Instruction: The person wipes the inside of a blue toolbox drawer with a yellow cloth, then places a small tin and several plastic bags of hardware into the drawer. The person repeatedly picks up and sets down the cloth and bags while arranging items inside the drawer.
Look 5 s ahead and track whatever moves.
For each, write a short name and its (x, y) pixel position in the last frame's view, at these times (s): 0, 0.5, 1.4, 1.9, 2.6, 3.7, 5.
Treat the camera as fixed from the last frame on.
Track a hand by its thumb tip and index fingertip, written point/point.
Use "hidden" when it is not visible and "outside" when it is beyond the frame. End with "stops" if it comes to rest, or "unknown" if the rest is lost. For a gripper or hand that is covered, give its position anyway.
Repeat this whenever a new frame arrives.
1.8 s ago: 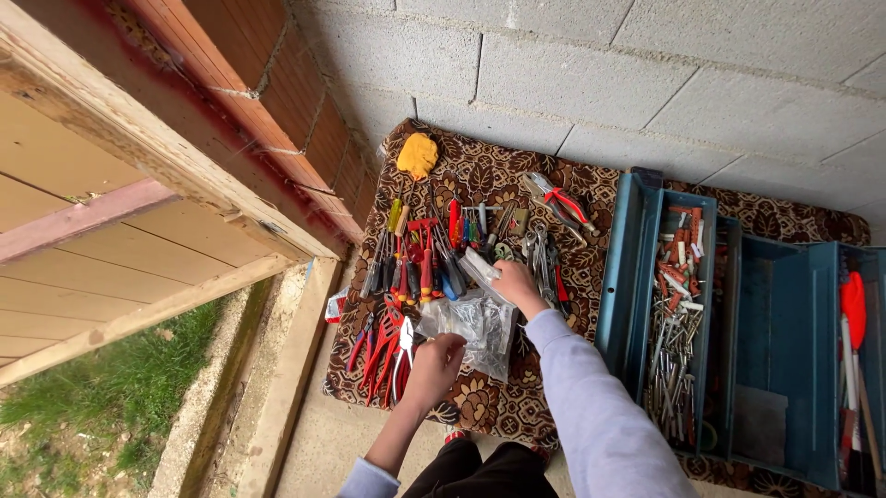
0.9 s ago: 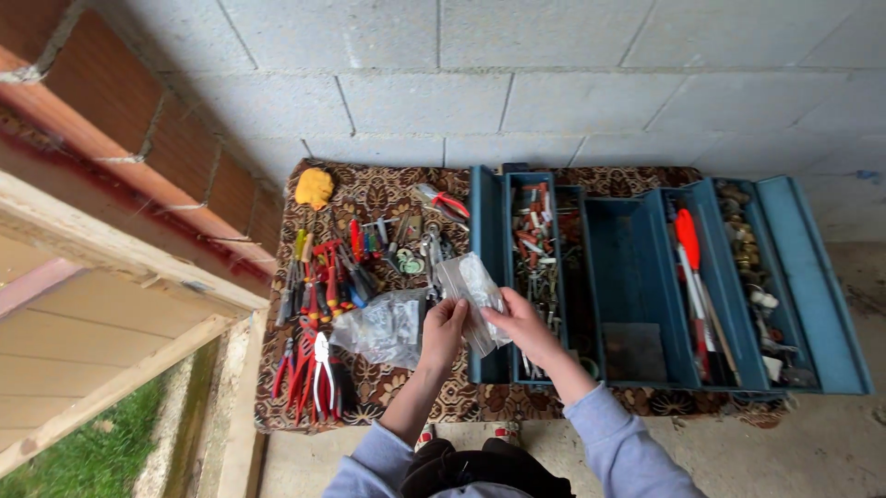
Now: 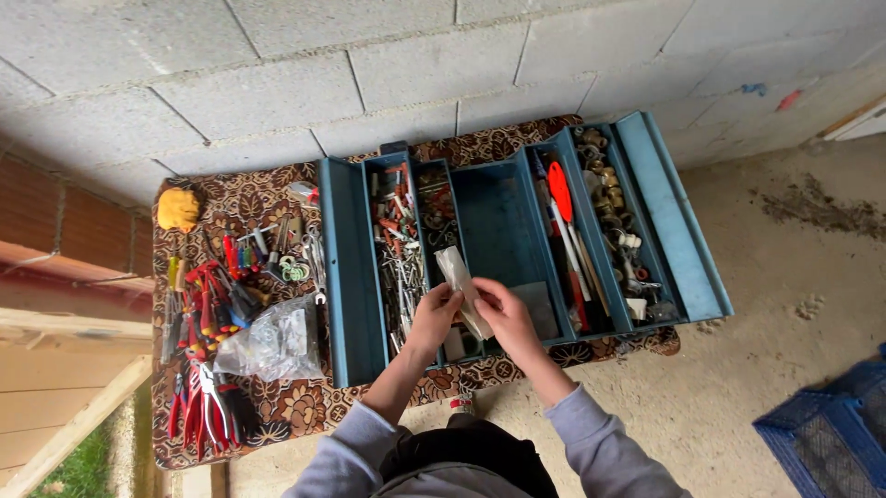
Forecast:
long clear plastic bag: (462, 290) (507, 289) hidden hidden hidden hidden hidden
left hand: (461, 294)/(465, 295) (477, 299)/(476, 291) (470, 309)/(475, 304) (475, 316)/(481, 310) (460, 324)/(467, 319) (265, 353)/(270, 357) (235, 352)/(237, 335)
right hand: (472, 304)/(470, 280) (500, 300)/(505, 276) (480, 314)/(475, 300) (488, 327)/(486, 304) (479, 301)/(477, 294) (286, 353)/(284, 347) (241, 342)/(275, 316)

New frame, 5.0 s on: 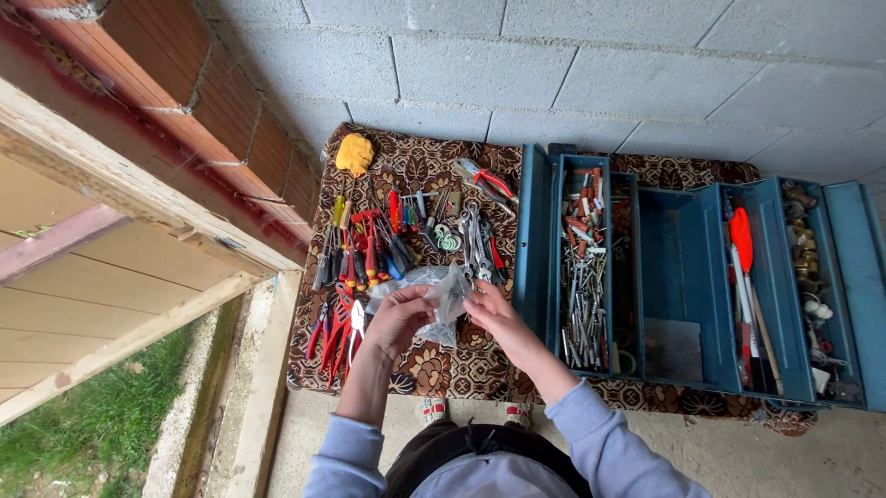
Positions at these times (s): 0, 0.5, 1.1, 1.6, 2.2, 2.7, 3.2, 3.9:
clear zip bag of screws: (448, 295) (540, 316) (645, 317) (688, 343) (685, 330) (709, 309) (700, 316) (681, 336)
left hand: (437, 307)/(438, 292) (526, 318)/(521, 307) (618, 291)/(614, 280) (665, 332)/(658, 328) (658, 292)/(656, 289) (700, 310)/(681, 281) (684, 312)/(676, 288) (663, 318)/(658, 319)
right hand: (462, 301)/(475, 284) (540, 318)/(535, 296) (644, 326)/(645, 300) (693, 340)/(683, 318) (704, 342)/(694, 313) (707, 317)/(700, 295) (722, 306)/(713, 305) (691, 321)/(686, 313)

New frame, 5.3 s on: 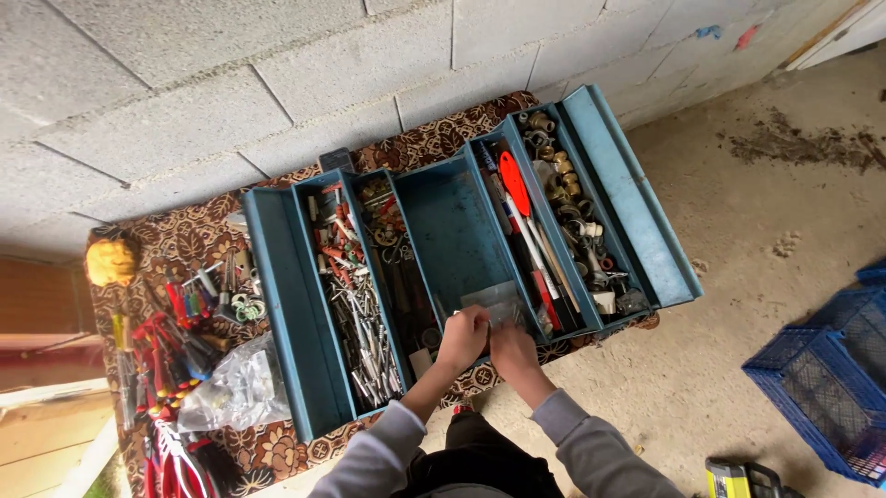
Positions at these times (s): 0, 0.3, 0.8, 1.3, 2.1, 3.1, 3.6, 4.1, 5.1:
small clear bag of hardware: hidden hidden hidden hidden (223, 389) (189, 415) (203, 413) (226, 413) (234, 416)
left hand: (483, 322)/(488, 319) (465, 342)/(472, 338) (371, 390)/(380, 381) (243, 434)/(250, 424) (238, 404)/(227, 399) (196, 420)/(192, 420) (201, 409)/(201, 402) (220, 412)/(221, 400) (257, 419)/(265, 387)
right hand: (493, 338)/(499, 328) (479, 341)/(485, 328) (394, 366)/(394, 352) (243, 436)/(238, 429) (256, 422)/(255, 413) (195, 421)/(203, 408) (206, 400)/(209, 379) (243, 409)/(236, 391) (234, 420)/(235, 415)

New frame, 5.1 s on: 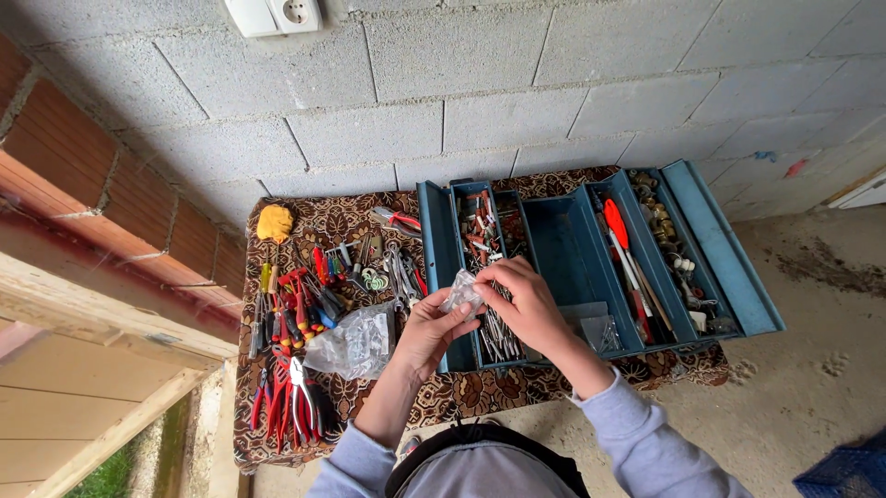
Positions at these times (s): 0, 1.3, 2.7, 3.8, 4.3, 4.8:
small clear bag of hardware: (464, 293) (498, 286) (574, 333) (572, 343) stops
left hand: (470, 305)/(471, 289) (506, 299)/(505, 286) (545, 331)/(545, 324) (526, 330)/(528, 328) (446, 346)/(445, 344) (355, 379)/(352, 379)
right hand: (476, 287)/(475, 286) (507, 278)/(503, 260) (576, 323)/(571, 324) (568, 321)/(569, 317) (511, 309)/(509, 300) (399, 336)/(395, 329)

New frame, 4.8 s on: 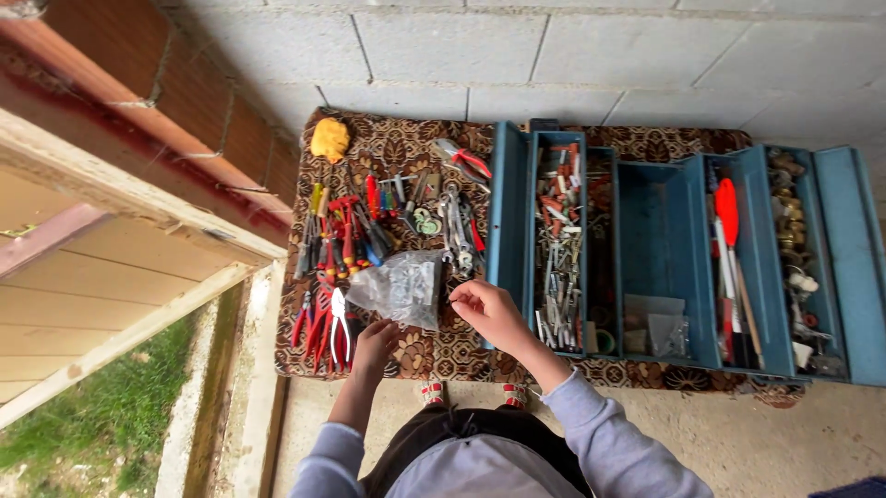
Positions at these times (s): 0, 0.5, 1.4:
left hand: (398, 325)/(395, 322) (385, 296)/(372, 304) (385, 298)/(383, 305)
right hand: (455, 306)/(452, 297) (432, 305)/(429, 299) (409, 297)/(406, 293)

